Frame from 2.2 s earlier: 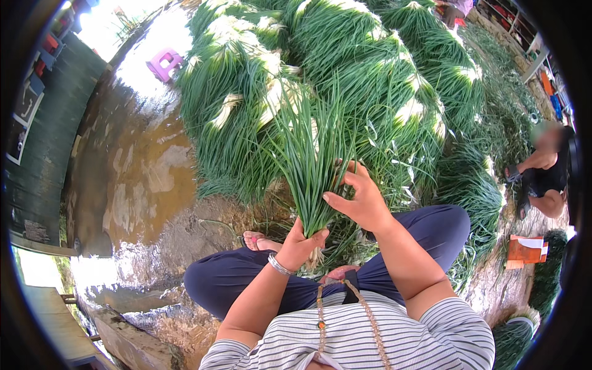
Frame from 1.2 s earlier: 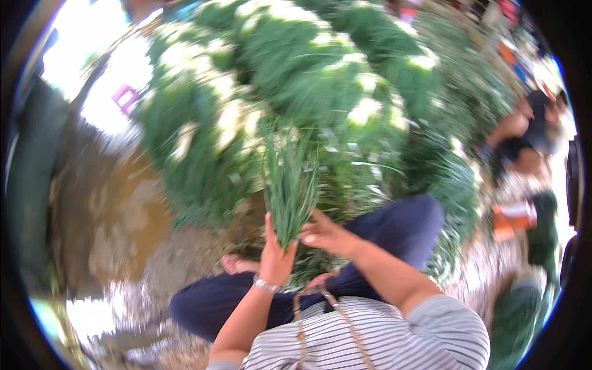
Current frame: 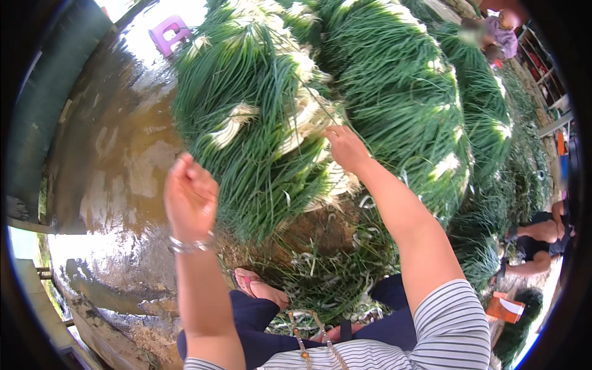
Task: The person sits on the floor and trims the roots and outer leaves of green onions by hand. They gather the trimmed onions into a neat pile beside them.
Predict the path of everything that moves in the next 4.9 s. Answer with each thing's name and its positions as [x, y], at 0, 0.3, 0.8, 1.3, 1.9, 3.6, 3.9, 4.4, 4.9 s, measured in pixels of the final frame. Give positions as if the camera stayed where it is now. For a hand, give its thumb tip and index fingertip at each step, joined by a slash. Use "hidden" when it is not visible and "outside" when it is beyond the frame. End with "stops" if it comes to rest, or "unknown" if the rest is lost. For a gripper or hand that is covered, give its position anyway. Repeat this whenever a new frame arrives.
bunch of green onions: hidden [302, 170] [338, 218] [270, 287] [319, 294] [308, 276] [312, 275] [328, 284] [331, 282]
left hand: [184, 161]/[188, 159] [283, 208]/[287, 206] [344, 272]/[352, 278] [295, 310]/[297, 297] [331, 339]/[336, 313] [285, 297]/[296, 291] [293, 303]/[298, 294] [320, 310]/[306, 306] [312, 311]/[310, 307]
right hand: [333, 149]/[325, 136] [341, 163]/[331, 150] [360, 270]/[352, 243] [354, 347]/[350, 345] [340, 312]/[342, 299] outside [357, 330]/[353, 318] [331, 325]/[334, 320] [329, 328]/[333, 321]

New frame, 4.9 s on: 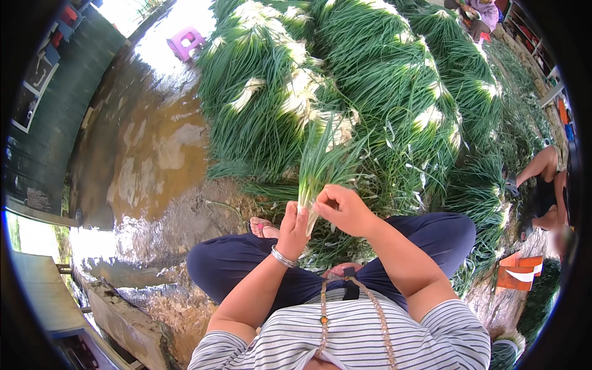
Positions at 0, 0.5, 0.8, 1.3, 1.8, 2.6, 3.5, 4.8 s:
bunch of green onions: [316, 173] [322, 176] [312, 173] [349, 172] [327, 173] [315, 166] [327, 200] [337, 189]
left hand: [305, 208]/[306, 211] [312, 218]/[305, 214] [291, 205]/[287, 197] [321, 218]/[334, 227] [318, 219]/[327, 213] [317, 214]/[309, 205] [315, 212]/[314, 212] [340, 243]/[328, 236]
right hand: [316, 208]/[320, 207] [341, 169]/[346, 161] [387, 196]/[393, 188] [341, 208]/[327, 194] [341, 197]/[340, 186] [337, 235]/[332, 229] [332, 200]/[328, 188] [331, 215]/[321, 218]

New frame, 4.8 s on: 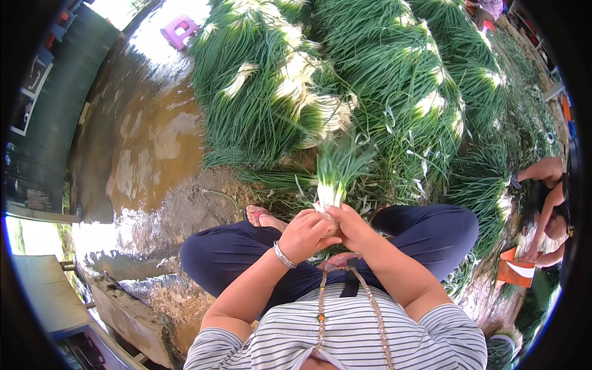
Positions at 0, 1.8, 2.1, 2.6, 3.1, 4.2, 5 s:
bunch of green onions: [334, 178] [291, 172] [292, 172] [293, 172] [288, 172] [299, 152] [421, 160]
left hand: [336, 235]/[324, 227] [318, 216]/[323, 202] [307, 200]/[311, 183] [308, 203]/[308, 179] [302, 199]/[306, 176] [307, 203]/[292, 179] [336, 243]/[349, 222]
right hand: [328, 205]/[318, 208] [319, 205]/[322, 197] [323, 200]/[328, 200] [318, 202]/[321, 200] [312, 221]/[316, 201] [377, 215]/[385, 209] [385, 187]/[386, 156]

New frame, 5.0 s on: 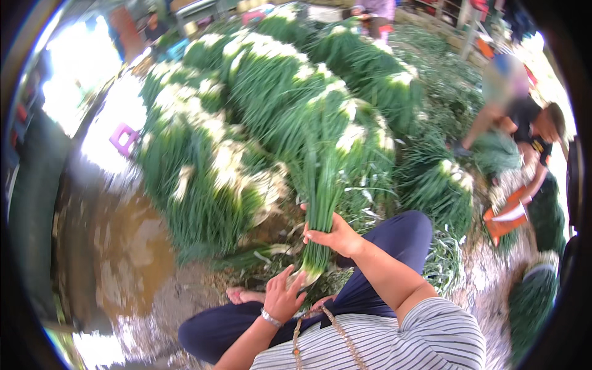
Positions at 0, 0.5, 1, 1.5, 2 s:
bunch of green onions: [321, 203] [462, 172] hidden hidden hidden
left hand: [302, 293]/[303, 273] [276, 306]/[276, 294] outside outside outside
right hand: [308, 235]/[303, 211] [387, 204]/[379, 208] outside outside outside

